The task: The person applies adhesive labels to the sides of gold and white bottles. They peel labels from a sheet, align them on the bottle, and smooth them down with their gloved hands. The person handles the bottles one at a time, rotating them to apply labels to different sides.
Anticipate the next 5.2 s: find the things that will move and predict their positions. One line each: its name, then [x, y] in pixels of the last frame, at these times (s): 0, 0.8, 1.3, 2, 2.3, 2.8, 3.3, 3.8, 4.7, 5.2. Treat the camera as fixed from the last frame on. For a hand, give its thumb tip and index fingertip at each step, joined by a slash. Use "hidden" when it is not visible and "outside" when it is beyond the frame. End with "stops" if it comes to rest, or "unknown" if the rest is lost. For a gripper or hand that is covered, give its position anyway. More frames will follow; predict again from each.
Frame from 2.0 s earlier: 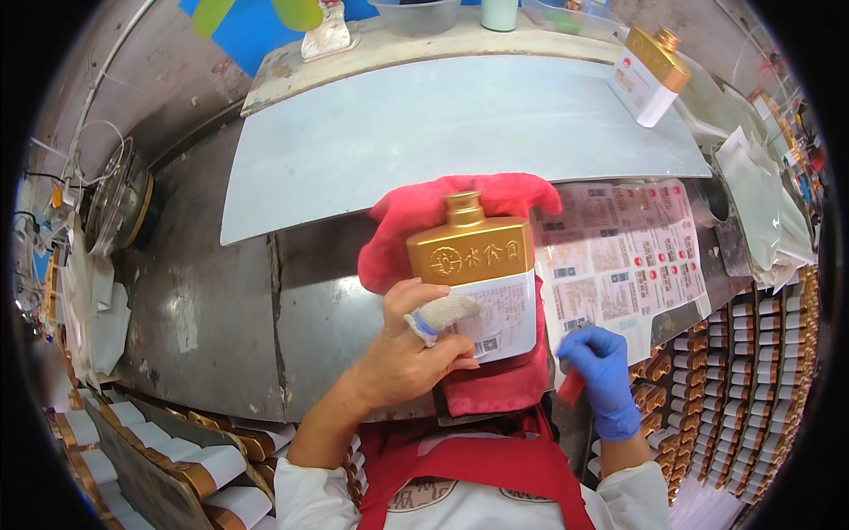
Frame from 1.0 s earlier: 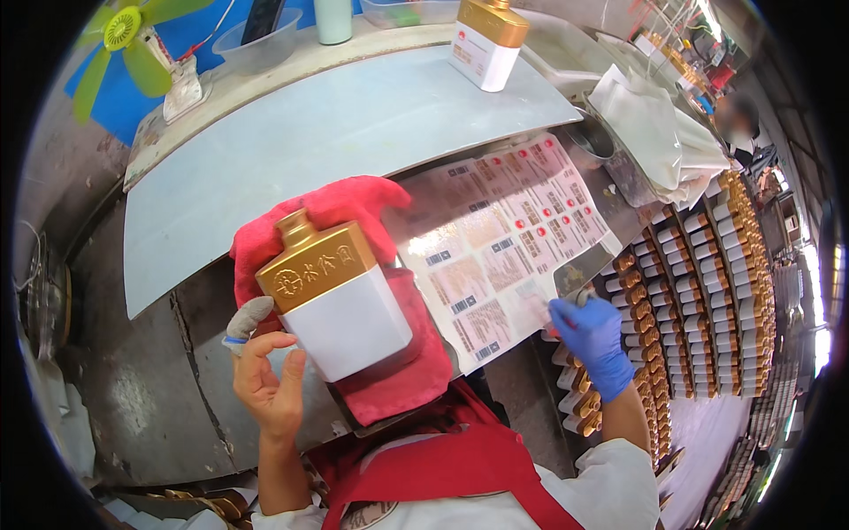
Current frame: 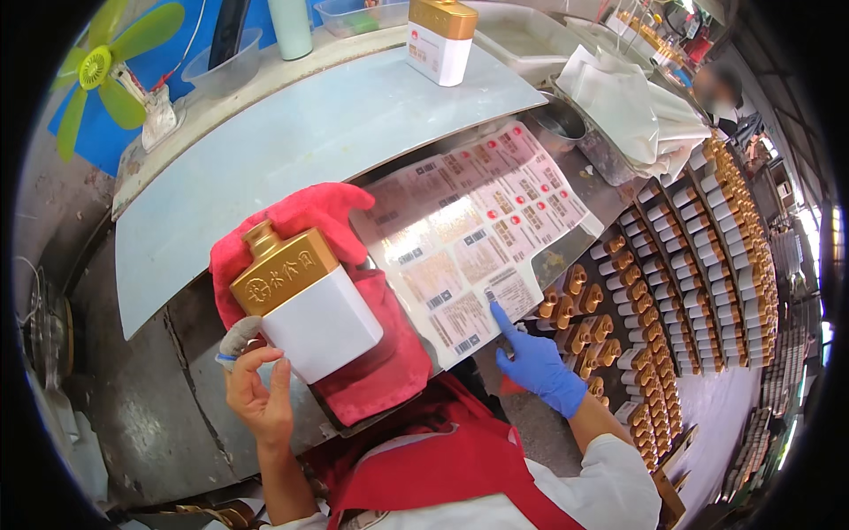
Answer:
red plastic squeegee card: [512, 383] [527, 352] [575, 324] [396, 360] [393, 356] [388, 351] [404, 371] [382, 343] [402, 361] [403, 362]
clear label with text and barcode: [509, 293] [506, 297] [563, 281] [321, 331] [317, 398] [324, 334] [334, 356] [326, 336] [337, 321] [334, 325]
left hand: [278, 363]/[270, 353] [267, 359]/[260, 351] [280, 378]/[269, 370] [282, 365]/[255, 315] [353, 428]/[324, 360] [304, 347]/[289, 345] [311, 366]/[296, 365] [297, 343]/[277, 337] [332, 335]/[295, 288] [331, 353]/[288, 304]
right hand: [508, 348]/[501, 303] [527, 308]/[523, 314] [580, 295]/[583, 294] [350, 328]/[351, 319] [366, 404]/[343, 394] [351, 316]/[355, 307] [365, 341]/[369, 329] [353, 307]/[357, 291] [355, 338]/[362, 273] [357, 344]/[361, 275]

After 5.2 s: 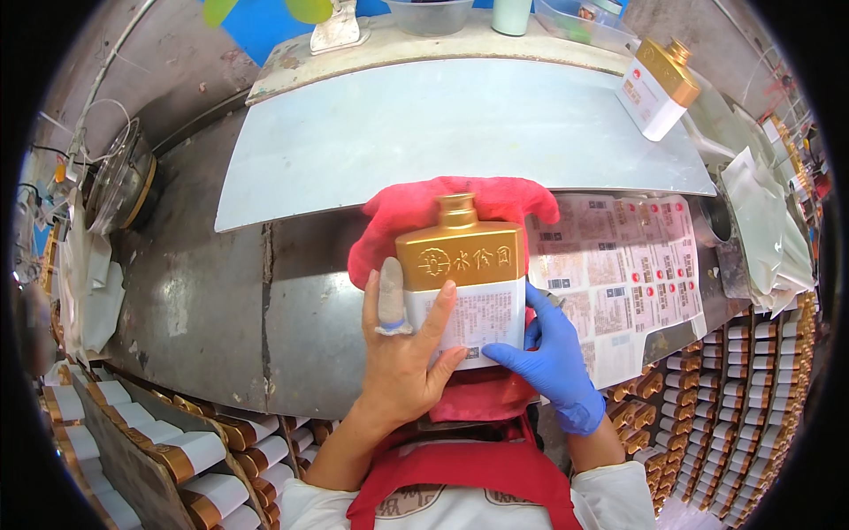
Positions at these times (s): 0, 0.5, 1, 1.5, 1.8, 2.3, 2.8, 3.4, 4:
red plastic squeegee card: [520, 386] [527, 379] [521, 378] [518, 376] [525, 369] [520, 369] [527, 369] [528, 363] [580, 313]
left hand: [458, 348]/[446, 285] [395, 327]/[377, 266] [450, 324]/[395, 254] [448, 320]/[393, 251] [440, 317]/[391, 253] [436, 316]/[393, 254] [439, 328]/[398, 265] [431, 320]/[395, 257] [431, 322]/[396, 257]
right hand: [488, 351]/[516, 283] [504, 337]/[521, 282] [496, 336]/[519, 281] [493, 330]/[516, 277] [498, 321]/[520, 274] [495, 321]/[517, 274] [503, 321]/[522, 278] [504, 312]/[519, 272] [595, 300]/[590, 277]

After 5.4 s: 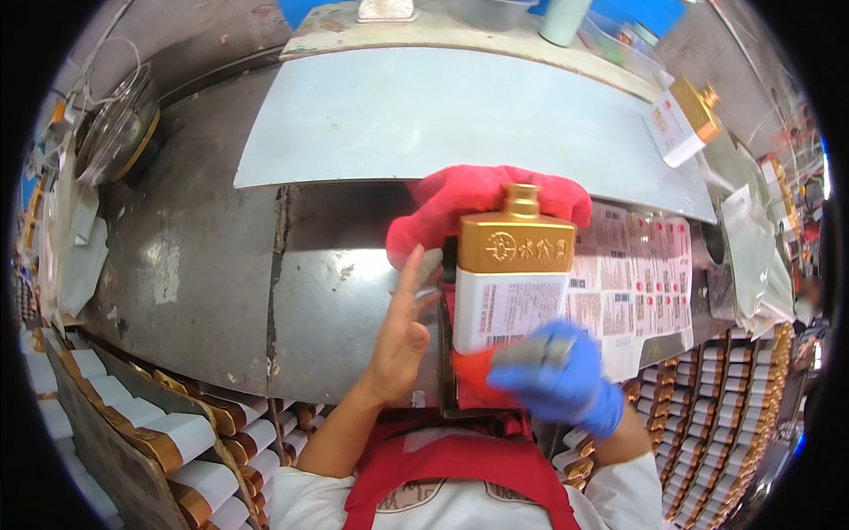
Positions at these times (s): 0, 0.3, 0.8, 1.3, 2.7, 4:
gold and white bottle: [513, 274] [513, 274] [504, 278] [486, 279] [498, 284] [466, 280]
red plastic squeegee card: [480, 372] [482, 381] [529, 372] [554, 365] hidden hidden
clear label with text and barcode: [517, 313] [517, 313] [504, 318] [483, 320] hidden hidden
left hand: [420, 333]/[413, 249] [428, 366]/[396, 268] [472, 400]/[478, 380] [472, 362]/[443, 308] [464, 350]/[478, 305] [424, 345]/[431, 292]
right hand: [506, 368]/[494, 367] [505, 394]/[487, 392] [546, 390]/[537, 388] [565, 374]/[573, 363] [531, 330]/[554, 270] [677, 326]/[681, 324]

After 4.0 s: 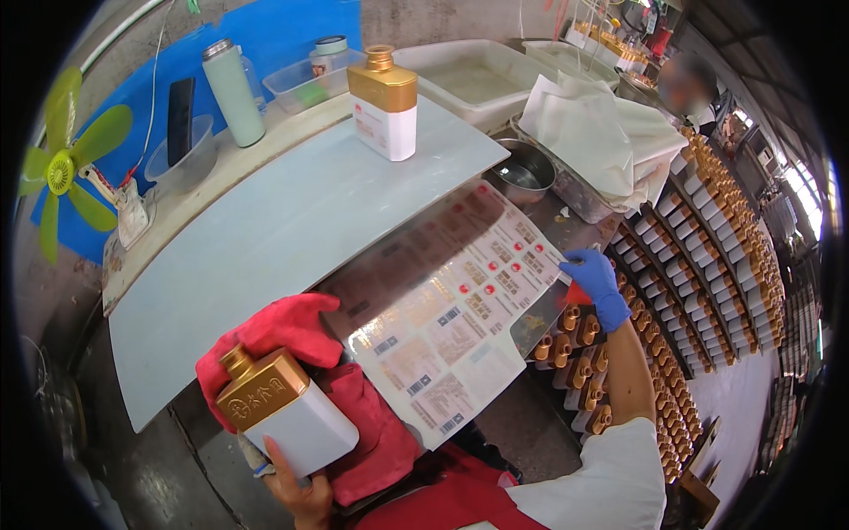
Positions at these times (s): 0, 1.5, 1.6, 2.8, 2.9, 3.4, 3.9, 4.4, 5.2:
red plastic squeegee card: hidden [561, 244] [567, 263] hidden hidden hidden hidden hidden hidden
clear label with red logo: [544, 258] [535, 229] [527, 242] [337, 487] [330, 478] [308, 442] [315, 435] [314, 433] [311, 428]
left hand: [306, 467]/[268, 437] [326, 459]/[281, 436] [332, 463]/[281, 448] [322, 490]/[316, 485] [317, 477]/[307, 476] [292, 440]/[275, 441] [315, 444]/[243, 410] [309, 447]/[239, 412] [300, 447]/[243, 408]
right hand: [562, 267]/[568, 258] [546, 212]/[548, 210] [548, 221]/[550, 220] [352, 483]/[346, 465] [341, 467]/[342, 452] [324, 417]/[328, 412] [332, 431]/[337, 368] [333, 434]/[337, 373] [335, 438]/[332, 376]

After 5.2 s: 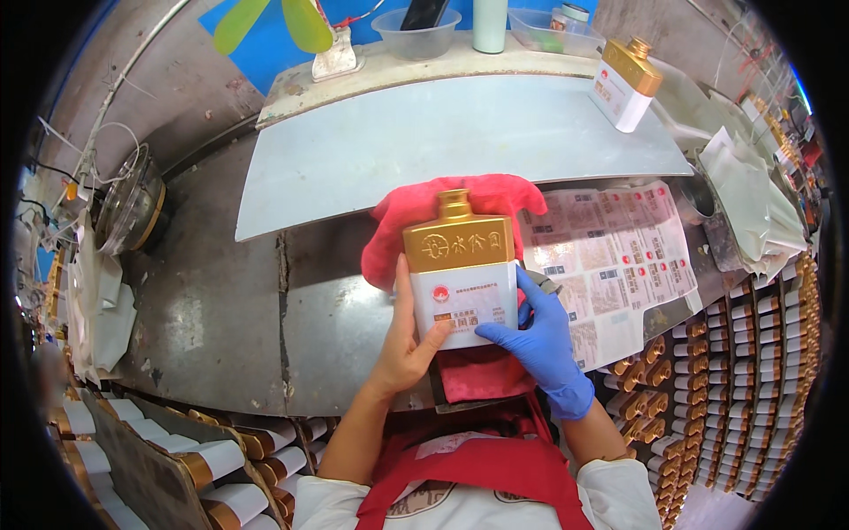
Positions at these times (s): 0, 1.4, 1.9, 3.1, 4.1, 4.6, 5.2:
red plastic squeegee card: hidden [544, 353] hidden hidden hidden [524, 360] [547, 360]
clear label with red logo: [467, 307] [487, 310] [474, 311] stops
left hand: [447, 320]/[402, 260] [472, 314]/[493, 305] [468, 313]/[474, 289] [459, 300]/[403, 241] [457, 316]/[402, 246] [452, 315]/[467, 275] [438, 313]/[436, 258]
right hand: [484, 327]/[509, 269] [526, 310]/[521, 298] [493, 338]/[508, 321] [488, 316]/[503, 303] [502, 314]/[528, 268] [493, 322]/[518, 269] [515, 321]/[522, 281]

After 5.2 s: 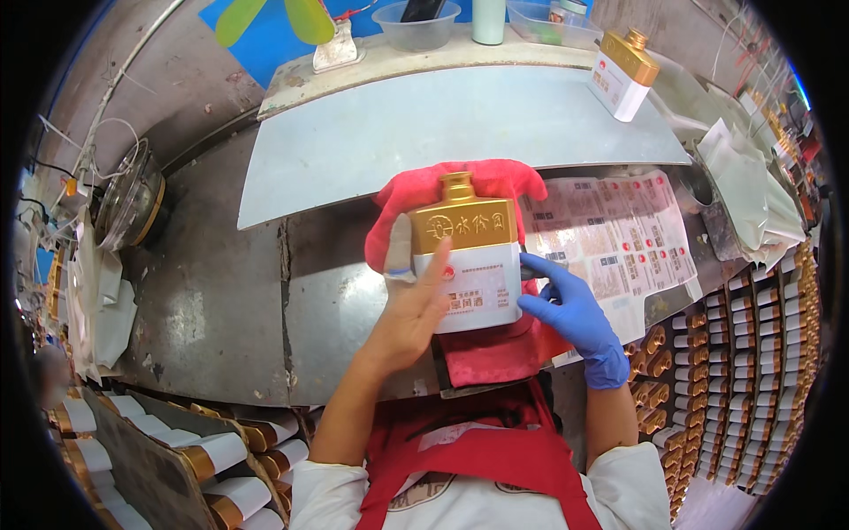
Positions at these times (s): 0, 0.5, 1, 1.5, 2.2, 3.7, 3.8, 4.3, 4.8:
red plastic squeegee card: [550, 343] [559, 325] [567, 305] [495, 293] [493, 290] [525, 337] [517, 331] [525, 333] [532, 327]
left hand: [441, 296]/[439, 241] [411, 290]/[402, 244] [454, 329]/[407, 252] [470, 339]/[413, 258] [473, 339]/[416, 259] [470, 287]/[471, 226] [459, 287]/[442, 224] [469, 300]/[425, 227] [472, 305]/[427, 224]
right hand: [518, 304]/[524, 265] [498, 296]/[518, 257] [571, 310]/[580, 270] [499, 309]/[511, 269] [498, 303]/[504, 265] [496, 303]/[515, 262] [489, 300]/[512, 257] [490, 297]/[505, 251] [497, 284]/[504, 251]

